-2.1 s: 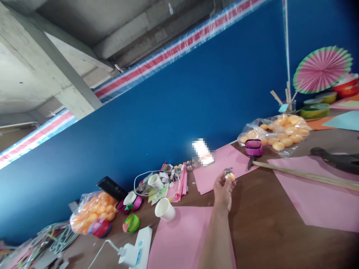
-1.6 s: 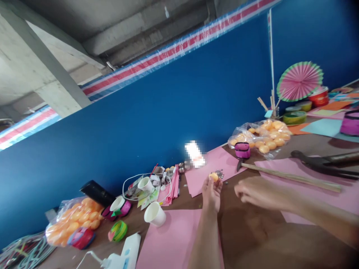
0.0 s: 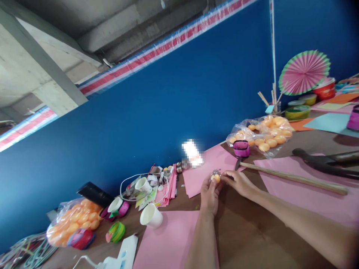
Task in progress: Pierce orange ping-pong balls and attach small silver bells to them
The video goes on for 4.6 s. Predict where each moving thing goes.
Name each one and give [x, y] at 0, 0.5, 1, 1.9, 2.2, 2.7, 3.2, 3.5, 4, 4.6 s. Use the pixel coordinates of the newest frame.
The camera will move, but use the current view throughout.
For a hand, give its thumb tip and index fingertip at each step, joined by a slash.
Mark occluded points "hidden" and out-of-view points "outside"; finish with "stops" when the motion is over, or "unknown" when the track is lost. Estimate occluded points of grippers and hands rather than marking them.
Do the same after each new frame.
left hand: [214, 178]/[214, 172] [214, 179]/[214, 173] [217, 180]/[214, 172] [220, 182]/[215, 172] stops

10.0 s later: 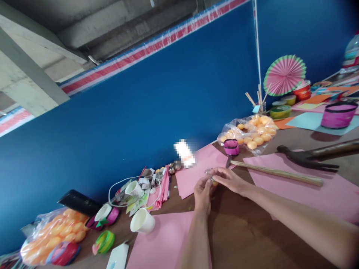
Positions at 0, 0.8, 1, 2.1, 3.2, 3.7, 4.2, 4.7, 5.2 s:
orange ping-pong ball with silver bells: [213, 180] [210, 179] [210, 180] [210, 175] [201, 177] [199, 177] [204, 178] stops
left hand: [210, 180]/[211, 175] [206, 179]/[210, 173] [208, 179]/[210, 173] [211, 180]/[211, 173] [198, 178]/[200, 176] [195, 177]/[199, 176] [201, 178]/[203, 176] stops
right hand: [214, 176]/[211, 175] [212, 183]/[208, 175] [212, 184]/[209, 176] [212, 178]/[209, 173] [218, 177]/[213, 176] [217, 177]/[213, 178] [218, 177]/[216, 179] [218, 179]/[213, 179] [215, 174]/[214, 175]

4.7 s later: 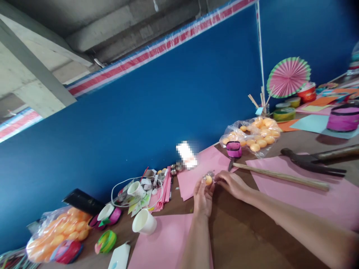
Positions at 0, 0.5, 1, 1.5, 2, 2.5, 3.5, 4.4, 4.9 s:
left hand: [204, 181]/[205, 177] [205, 180]/[204, 175] [208, 180]/[207, 175] [209, 181]/[208, 173] [209, 180]/[209, 173] [210, 181]/[210, 173] [212, 182]/[210, 173] [215, 182]/[215, 174] [214, 183]/[215, 177]

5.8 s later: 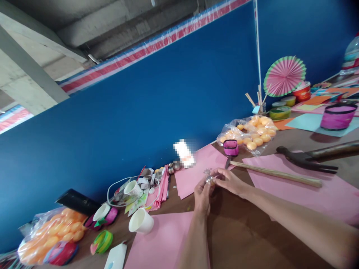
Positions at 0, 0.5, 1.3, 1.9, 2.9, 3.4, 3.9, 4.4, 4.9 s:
small hammer with light wooden handle: [273, 173] [273, 173] [273, 173] [273, 173] [271, 174] [263, 177] [251, 186] [238, 196] [240, 189]
left hand: [212, 181]/[213, 173] [208, 179]/[213, 174] [210, 180]/[212, 172] [207, 180]/[212, 175] [209, 181]/[211, 176] [204, 180]/[205, 174] [210, 182]/[205, 172] [212, 183]/[207, 173] [208, 182]/[204, 173]
right hand: [213, 179]/[211, 177] [213, 178]/[211, 177] [212, 179]/[210, 176] [213, 175]/[210, 175] [250, 193]/[240, 185] [281, 180]/[270, 177] unknown

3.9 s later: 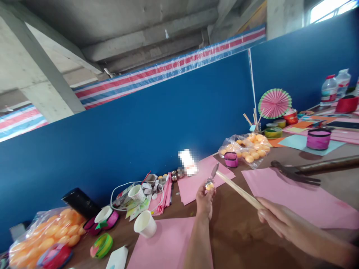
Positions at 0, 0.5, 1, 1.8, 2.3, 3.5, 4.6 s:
small hammer with light wooden handle: [250, 193] [238, 200] [240, 193] [242, 195] [240, 197] [243, 195] [240, 197]

